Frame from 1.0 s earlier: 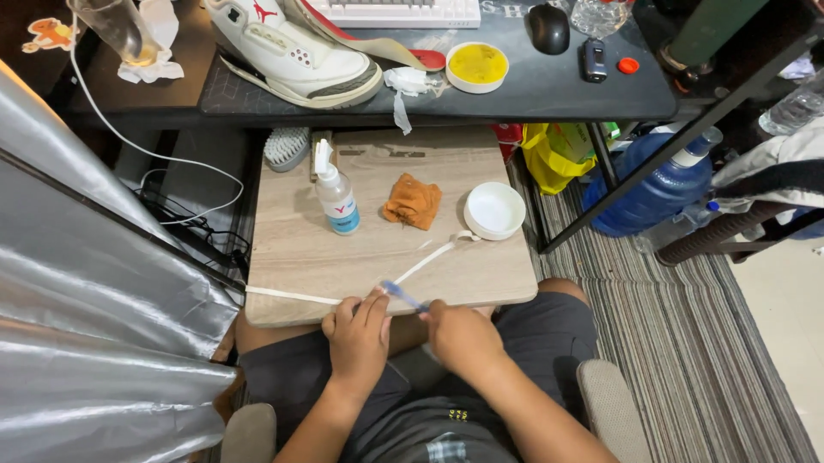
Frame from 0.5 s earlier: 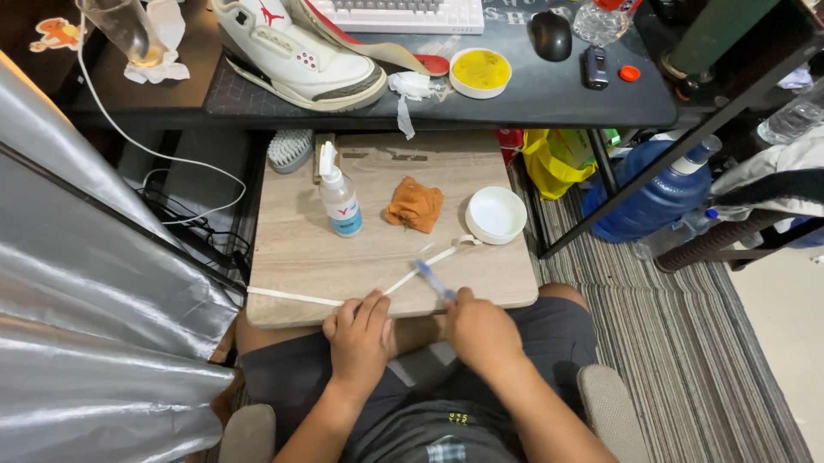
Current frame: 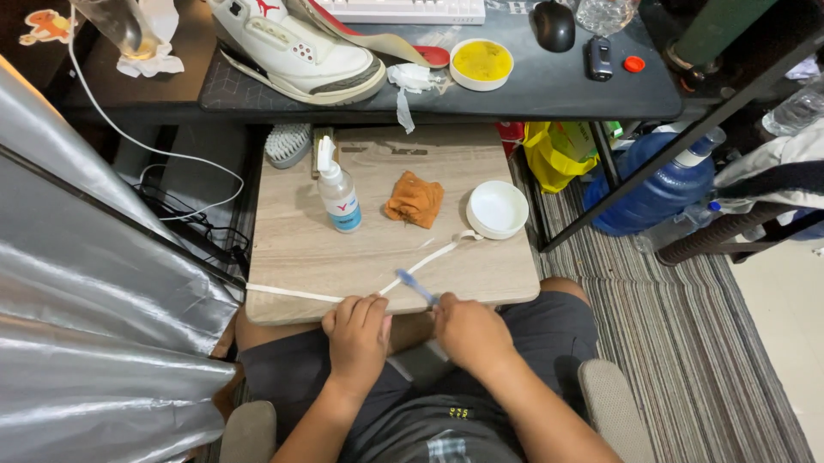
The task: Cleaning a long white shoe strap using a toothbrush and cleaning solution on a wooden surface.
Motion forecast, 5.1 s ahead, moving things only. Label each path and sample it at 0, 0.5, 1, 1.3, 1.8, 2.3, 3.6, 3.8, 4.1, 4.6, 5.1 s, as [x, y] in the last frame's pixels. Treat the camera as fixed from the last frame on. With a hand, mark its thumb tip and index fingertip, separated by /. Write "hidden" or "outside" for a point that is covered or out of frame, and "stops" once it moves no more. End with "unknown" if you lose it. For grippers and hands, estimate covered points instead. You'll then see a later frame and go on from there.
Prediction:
blue toothbrush: [418, 288] [415, 292] [456, 266] [407, 302] [432, 279] [458, 263] [438, 272] [455, 265] [405, 296] [426, 282] [465, 260]
right hand: [436, 309]/[447, 314] [432, 312]/[445, 319] [471, 287]/[479, 293] [431, 325]/[437, 326] [451, 304]/[461, 308] [472, 283]/[480, 289] [456, 294]/[466, 301] [472, 284]/[481, 293] [431, 317]/[439, 320] [445, 310]/[458, 312] [483, 281]/[489, 287]

